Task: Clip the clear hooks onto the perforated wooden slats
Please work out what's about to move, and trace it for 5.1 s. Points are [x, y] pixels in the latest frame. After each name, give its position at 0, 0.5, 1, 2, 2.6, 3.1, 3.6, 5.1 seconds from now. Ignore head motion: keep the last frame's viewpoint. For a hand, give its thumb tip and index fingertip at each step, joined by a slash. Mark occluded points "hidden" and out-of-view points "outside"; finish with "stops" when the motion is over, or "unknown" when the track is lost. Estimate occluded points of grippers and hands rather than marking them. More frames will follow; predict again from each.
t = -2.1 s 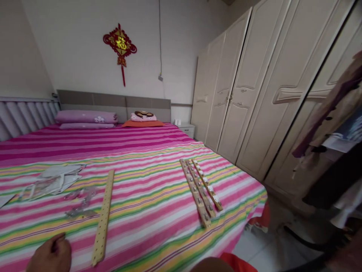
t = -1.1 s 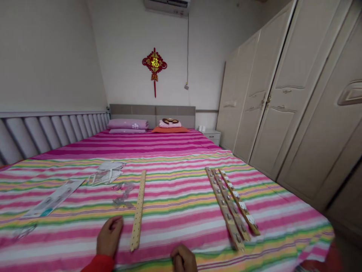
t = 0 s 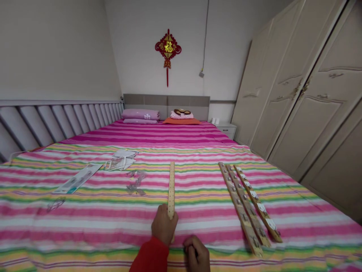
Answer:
clear adhesive hook: [141, 193] [141, 192] [142, 191] [170, 224] stops
left hand: [173, 210]/[170, 211] [142, 196]/[145, 193] [144, 190]/[143, 190] [171, 219]/[169, 223] [171, 219]/[168, 223] stops
right hand: [190, 245]/[185, 250] [190, 243]/[185, 250] [189, 242]/[185, 250] [175, 224]/[177, 231] [176, 225]/[178, 233] [175, 225]/[178, 231] [175, 225]/[179, 232] [168, 229]/[177, 236]

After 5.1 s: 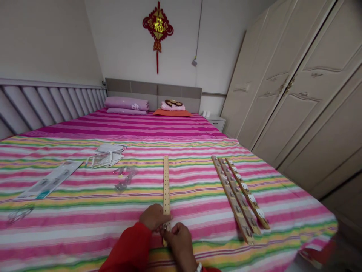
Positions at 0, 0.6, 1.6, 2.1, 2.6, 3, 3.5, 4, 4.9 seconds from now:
clear adhesive hook: hidden hidden [121, 189] [134, 194] [147, 202] [157, 199] [166, 207] stops
clear adhesive hook: hidden hidden hidden hidden [145, 200] [134, 196] [126, 199] stops
right hand: [163, 228]/[173, 235] [168, 231]/[173, 237] [183, 223]/[182, 231] [168, 214]/[170, 220] [153, 201]/[154, 206] [161, 201]/[163, 203] [173, 208]/[174, 207] [177, 213]/[173, 212] [170, 205]/[174, 212]

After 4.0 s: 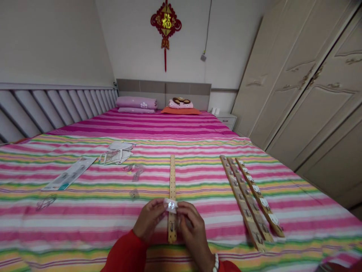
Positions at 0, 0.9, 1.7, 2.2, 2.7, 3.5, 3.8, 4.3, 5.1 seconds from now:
left hand: [170, 204]/[166, 201] [175, 196]/[172, 196] [173, 196]/[171, 197] [171, 197]/[167, 195] [174, 198]/[167, 196] [174, 197]/[167, 195] [173, 196]/[167, 195] [134, 191]/[133, 189] [136, 195]/[133, 191]
right hand: [182, 213]/[178, 211] [176, 203]/[179, 210] [176, 204]/[179, 210] [173, 206]/[179, 205] [171, 208]/[179, 204] [170, 208]/[179, 203] [174, 207]/[179, 202] [180, 208]/[179, 203] [182, 208]/[180, 201]

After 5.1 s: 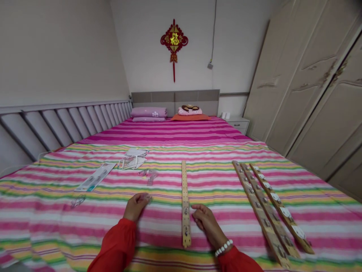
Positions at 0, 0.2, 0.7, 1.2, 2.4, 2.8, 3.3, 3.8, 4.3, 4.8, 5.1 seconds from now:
clear adhesive hook: [148, 199] [155, 197] [181, 207] [186, 214] [185, 209] [190, 216] [187, 208] [186, 193] stops
left hand: [152, 198]/[148, 194] [157, 197]/[156, 192] [182, 209]/[181, 198] [183, 212]/[183, 199] [184, 206]/[186, 216] [190, 210]/[193, 222] [189, 206]/[190, 218] [186, 192]/[183, 193] [185, 191]/[183, 194] [185, 192]/[182, 194] [185, 196]/[178, 192]
right hand: [195, 212]/[193, 206] [195, 211]/[193, 206] [186, 211]/[188, 205] [189, 210]/[189, 208] [186, 211]/[182, 207] [190, 207]/[188, 213] [191, 204]/[191, 209] [187, 190]/[189, 192] [187, 191]/[189, 193] stops

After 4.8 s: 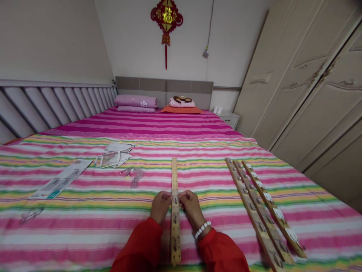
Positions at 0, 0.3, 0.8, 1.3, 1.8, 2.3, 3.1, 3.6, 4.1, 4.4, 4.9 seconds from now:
clear adhesive hook: [134, 184] [134, 184] [134, 184] [134, 184] [134, 184] [132, 186] [127, 184] [154, 193] [174, 194] [175, 185] [175, 183]
left hand: [175, 196]/[171, 197] [174, 200]/[167, 195] [172, 203]/[168, 194] [173, 203]/[169, 194] [153, 190]/[150, 187] [134, 187]/[131, 182] [123, 187]/[125, 189] [153, 199]/[155, 193] [172, 197]/[173, 199] [174, 183]/[171, 183] [176, 181]/[172, 182]
right hand: [178, 195]/[180, 197] [179, 196]/[180, 196] [172, 191]/[180, 196] [174, 190]/[181, 195] [179, 187]/[183, 195] [179, 187]/[184, 195] [180, 187]/[184, 194] [182, 188]/[183, 192] [175, 190]/[175, 192] [178, 180]/[179, 182] [177, 180]/[178, 181]

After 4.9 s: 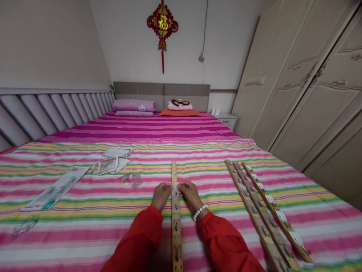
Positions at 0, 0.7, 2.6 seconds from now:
left hand: [175, 186]/[172, 187] [175, 186]/[172, 186] [174, 194]/[172, 189]
right hand: [177, 185]/[178, 185] [177, 185]/[178, 185] [169, 184]/[178, 187]

